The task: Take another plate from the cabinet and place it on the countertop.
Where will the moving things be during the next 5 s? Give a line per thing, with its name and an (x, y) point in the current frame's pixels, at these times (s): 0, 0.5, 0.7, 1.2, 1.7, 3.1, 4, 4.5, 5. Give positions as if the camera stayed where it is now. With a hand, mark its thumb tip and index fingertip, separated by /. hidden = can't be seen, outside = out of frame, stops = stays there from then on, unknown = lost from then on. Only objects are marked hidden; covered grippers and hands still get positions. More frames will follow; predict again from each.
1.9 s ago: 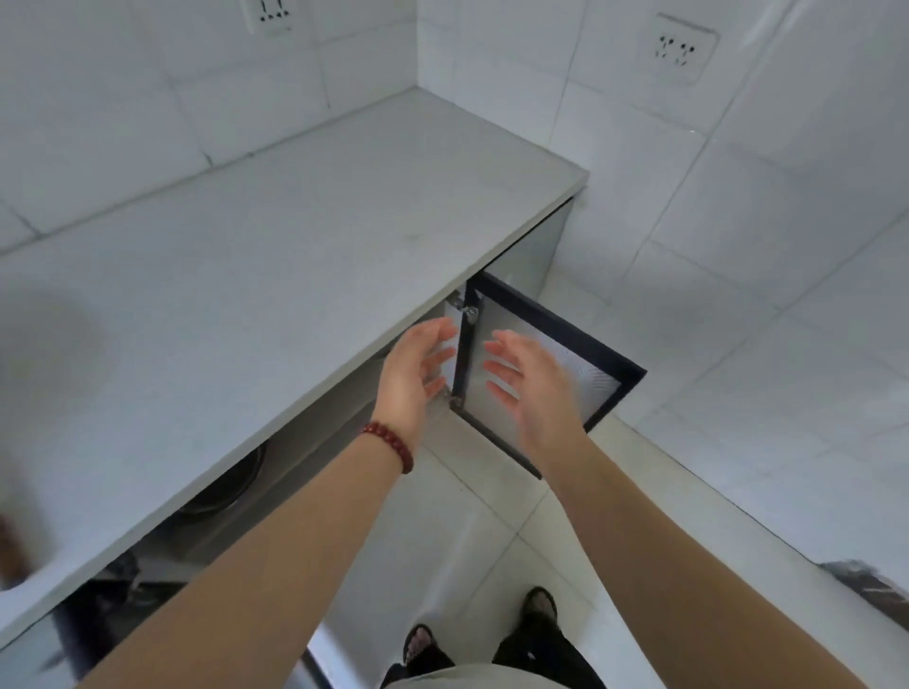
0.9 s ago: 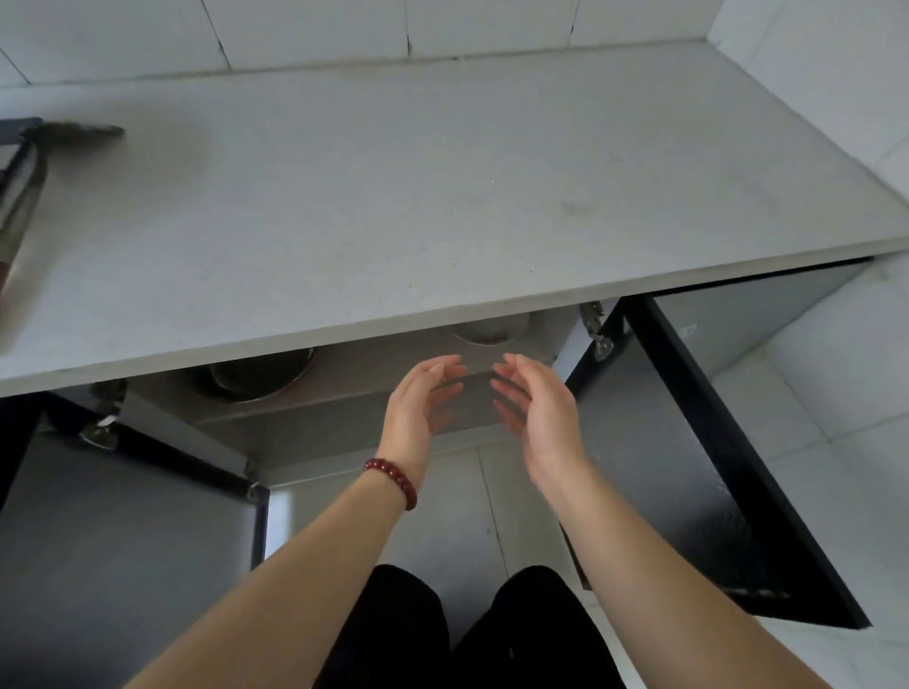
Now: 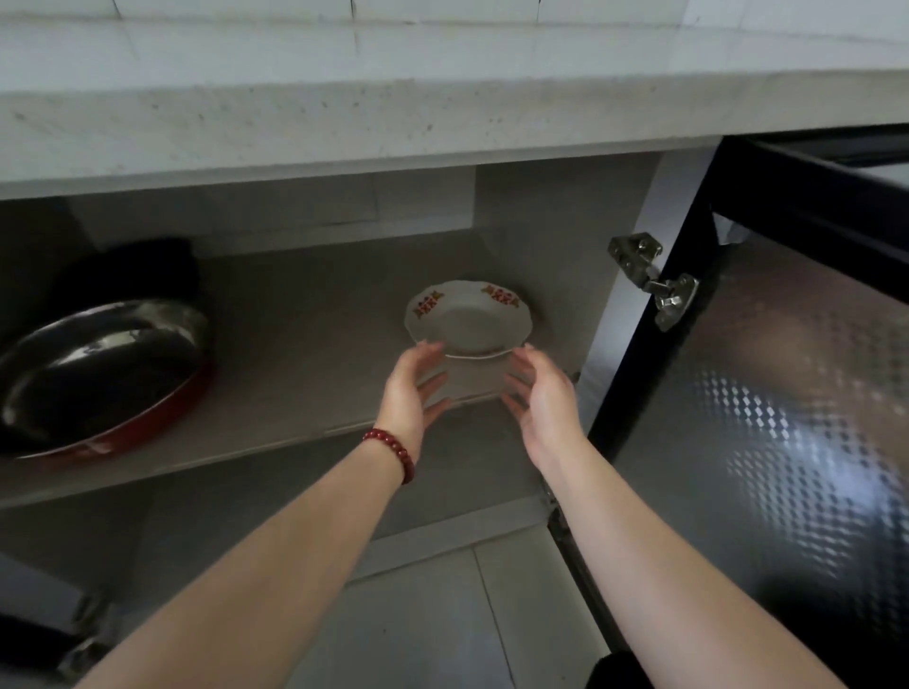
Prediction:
white plate with red and orange pattern: (467, 320) (467, 320) (467, 320) (467, 320) (467, 320) (462, 358) (456, 387) (429, 387) (344, 334)
left hand: (422, 345)/(448, 340) (396, 326)/(420, 332) (397, 319)/(425, 324) (395, 319)/(426, 322) (386, 322)/(428, 326) (363, 340)/(387, 349) (358, 339)/(381, 361) (304, 338)/(354, 386) outside/(184, 363)
right hand: (525, 348)/(513, 343) (531, 346)/(524, 342) (531, 343)/(523, 341) (536, 341)/(526, 343) (545, 346)/(531, 353) (550, 362)/(542, 364) (547, 363)/(540, 365) (539, 351)/(512, 362) (576, 244)/(543, 309)

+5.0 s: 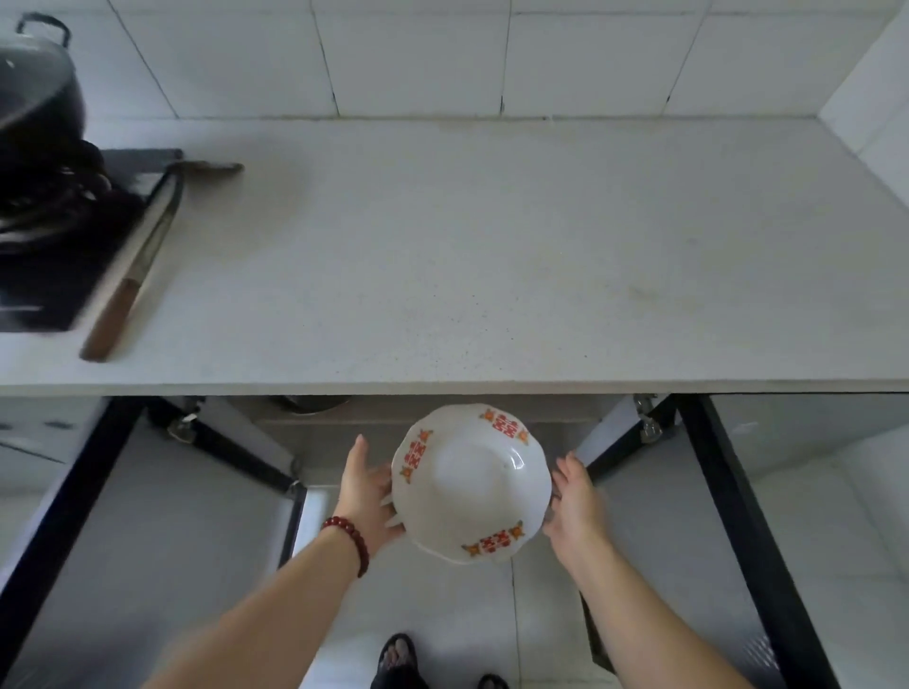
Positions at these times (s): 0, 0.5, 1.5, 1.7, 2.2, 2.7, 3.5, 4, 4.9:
white plate with red and orange pattern: (472, 483) (407, 492) outside outside outside outside outside outside outside
left hand: (367, 436)/(417, 468) (231, 480)/(317, 497) unknown
right hand: (565, 457)/(554, 457) (528, 416)/(512, 416) outside outside outside outside outside outside outside

